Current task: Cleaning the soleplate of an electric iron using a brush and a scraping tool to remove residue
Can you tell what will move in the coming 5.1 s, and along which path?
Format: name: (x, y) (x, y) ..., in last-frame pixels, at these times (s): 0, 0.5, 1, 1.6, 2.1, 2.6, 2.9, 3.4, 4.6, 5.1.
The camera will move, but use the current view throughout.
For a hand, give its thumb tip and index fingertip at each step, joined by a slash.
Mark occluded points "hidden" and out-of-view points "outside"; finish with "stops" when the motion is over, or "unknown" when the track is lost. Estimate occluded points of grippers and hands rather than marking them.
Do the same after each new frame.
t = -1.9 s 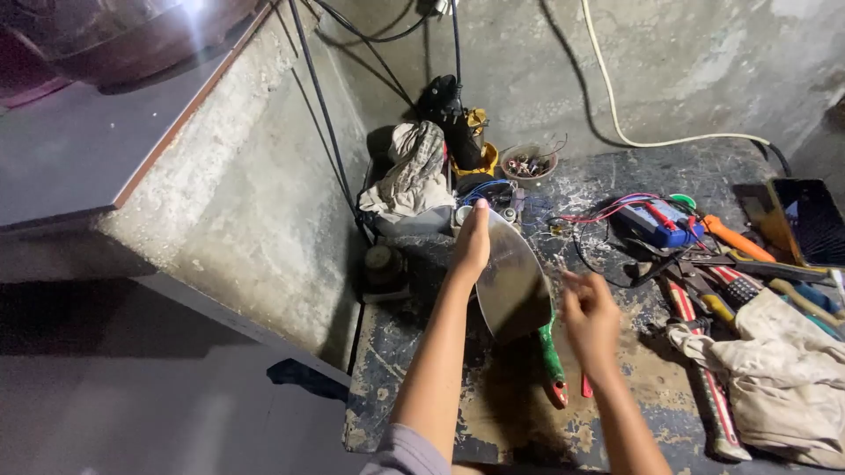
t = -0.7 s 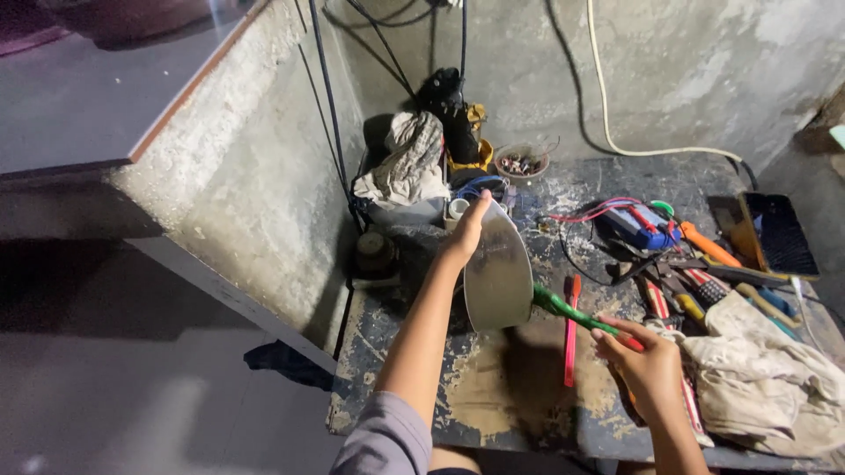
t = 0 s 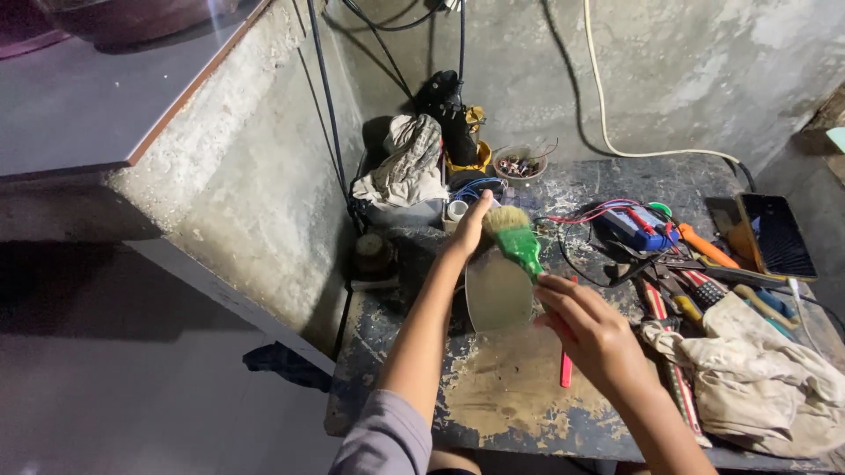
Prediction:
green paintbrush: (523, 253) (547, 353) (538, 251) (542, 316) (543, 280) (523, 301) (523, 374) (517, 290) (529, 287) (506, 262)
right hand: (540, 318)/(536, 289) (568, 381)/(562, 363) (550, 278)/(545, 258) (552, 358)/(550, 354) (536, 307)/(538, 287) (530, 357)/(529, 348) (530, 394)/(531, 374) (526, 308)/(522, 296) (545, 296)/(537, 280) (534, 309)/(530, 312)

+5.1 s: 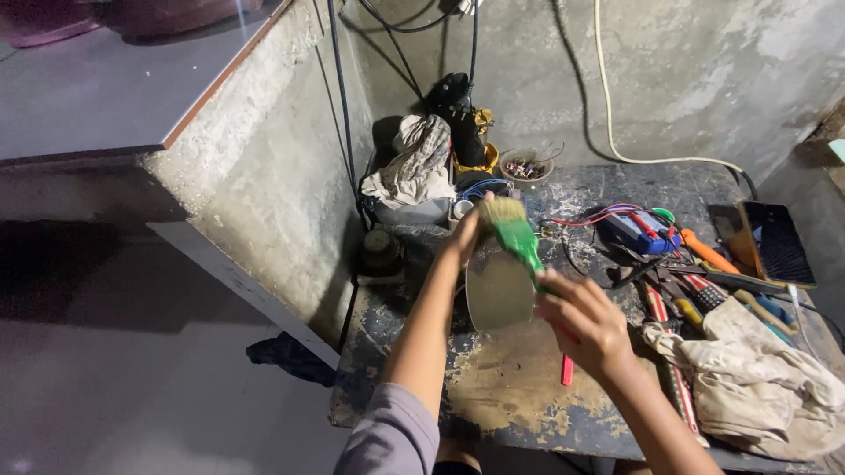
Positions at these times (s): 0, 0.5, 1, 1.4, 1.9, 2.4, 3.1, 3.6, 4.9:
green paintbrush: (522, 243) (526, 347) (536, 225) (520, 352) (562, 357) (565, 393) stops
yellow screwdriver: (631, 374) (631, 374) (631, 374) (631, 374) (631, 374) (631, 374) (631, 374) (630, 375) (532, 298)
left hand: (494, 191)/(509, 203) (488, 194)/(492, 192) (484, 201)/(488, 196) (476, 197)/(478, 192) (481, 194)/(484, 193) (492, 193)/(495, 201) (488, 198)/(491, 196) (490, 202)/(493, 199) (499, 196)/(504, 201)
right hand: (539, 304)/(534, 307) (547, 374)/(544, 357) (536, 282)/(527, 287) (536, 390)/(537, 382) (560, 425)/(545, 412) (495, 287)/(510, 247) (517, 319)/(512, 293) (635, 393)/(640, 375) (527, 327)/(527, 307)

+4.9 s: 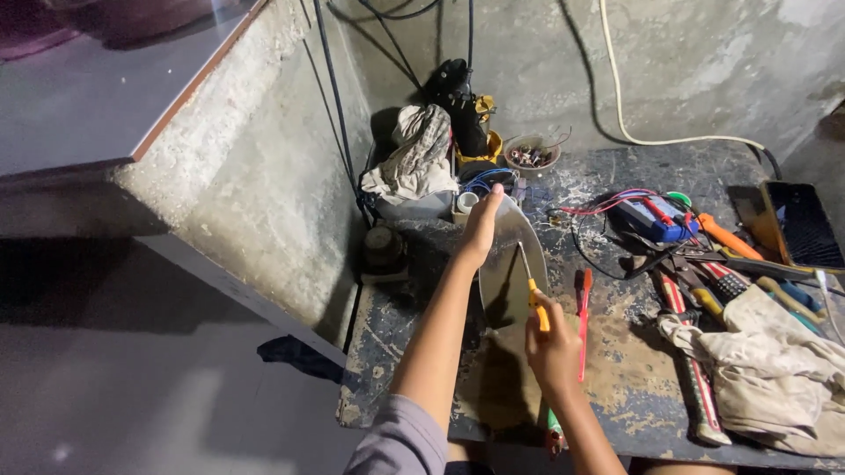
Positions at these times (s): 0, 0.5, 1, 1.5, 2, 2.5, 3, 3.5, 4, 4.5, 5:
electric iron: (508, 264) (510, 281) (533, 309) (491, 325) (511, 322) (506, 347) stops
yellow screwdriver: (535, 292) (615, 342) (616, 409) (628, 440) (599, 435) (546, 403) (528, 390) (523, 393) (534, 377) (529, 384) (532, 388)
left hand: (498, 187)/(505, 191) (528, 222)/(514, 226) (551, 261)/(536, 270) (547, 271)/(532, 280) (481, 264)/(465, 284) (472, 284)/(479, 300) stops
right hand: (532, 320)/(532, 300) (615, 351)/(605, 361) (622, 408)/(598, 411) (632, 437)/(604, 443) (594, 448)/(594, 409) (540, 425)/(546, 386) (524, 399)/(527, 364) (520, 411)/(525, 373) (533, 384)/(534, 352) (525, 395)/(528, 360) (530, 392)/(530, 358)

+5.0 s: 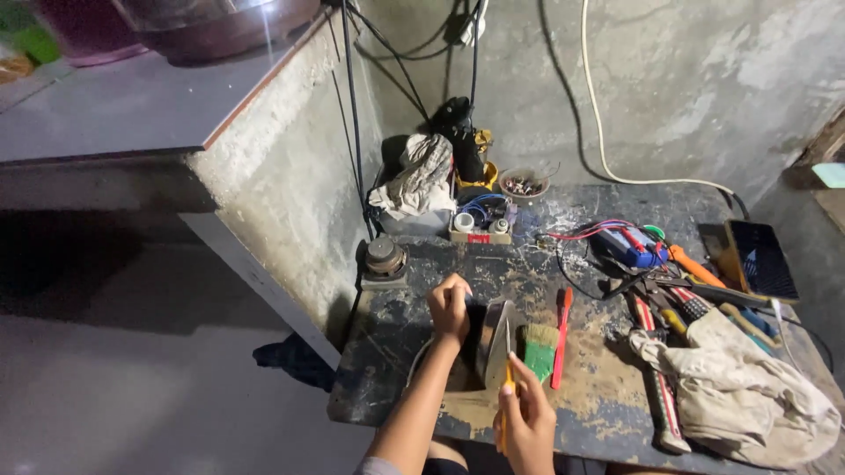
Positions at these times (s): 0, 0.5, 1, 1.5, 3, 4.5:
electric iron: (491, 342) (484, 327) (478, 315) stops
yellow screwdriver: (507, 372) (496, 360) (499, 342) (496, 344) (515, 296) (610, 378)
left hand: (460, 288)/(467, 299) (457, 270)/(463, 281) (455, 256)/(461, 269) stops
right hand: (507, 383)/(510, 354) (492, 379)/(497, 350) (496, 363)/(498, 330) (491, 366)/(493, 336) (463, 327)/(512, 295) (561, 350)/(573, 369)

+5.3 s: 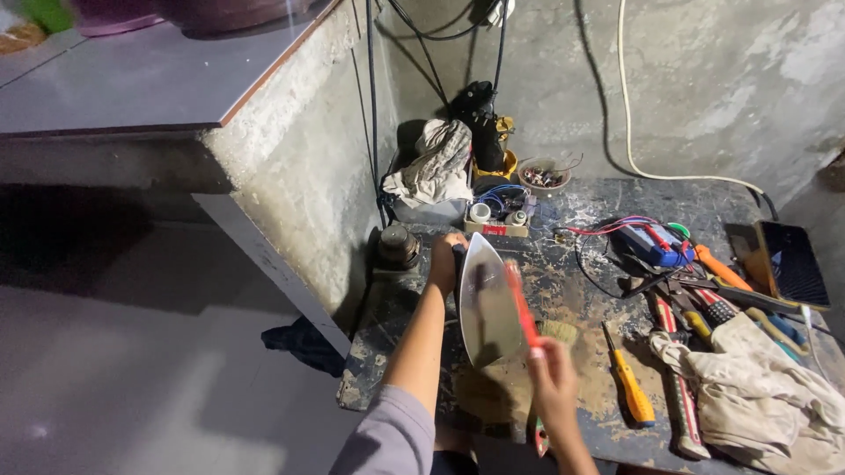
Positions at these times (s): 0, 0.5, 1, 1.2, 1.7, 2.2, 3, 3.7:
red toothbrush: (524, 314) (480, 322) (476, 321) (495, 314) (498, 311) (506, 309) (498, 314) (497, 330)
left hand: (463, 243)/(465, 247) (454, 243)/(454, 248) (447, 244)/(439, 251) (451, 245)/(454, 250) (451, 243)/(456, 247) (453, 245)/(460, 252) (464, 243)/(469, 252) (462, 238)/(474, 252)
right hand: (531, 353)/(528, 347) (486, 359)/(493, 364) (491, 357)/(495, 361) (502, 348)/(506, 359) (504, 342)/(504, 351) (512, 339)/(511, 352) (507, 349)/(508, 357) (499, 366)/(499, 375)

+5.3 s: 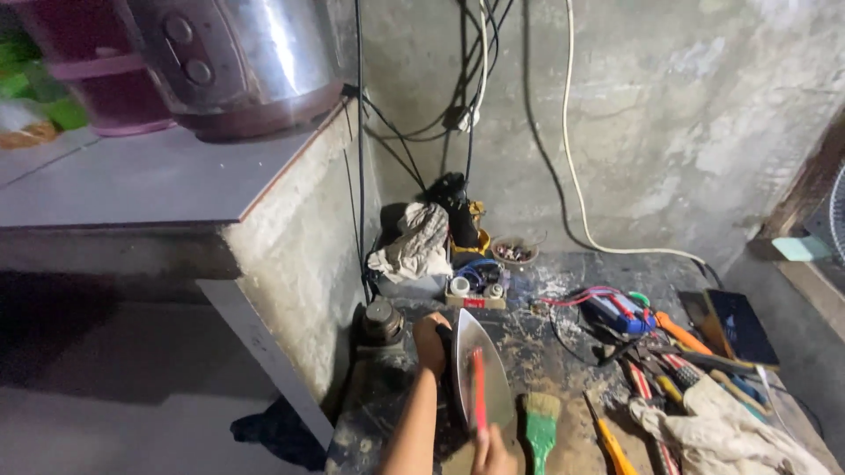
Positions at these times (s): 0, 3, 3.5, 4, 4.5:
electric iron: (481, 375) (478, 396) stops
red toothbrush: hidden hidden (499, 409) (487, 418) (475, 427)
left hand: (444, 324)/(451, 331) (443, 341)/(456, 351) (441, 339)/(455, 348) stops

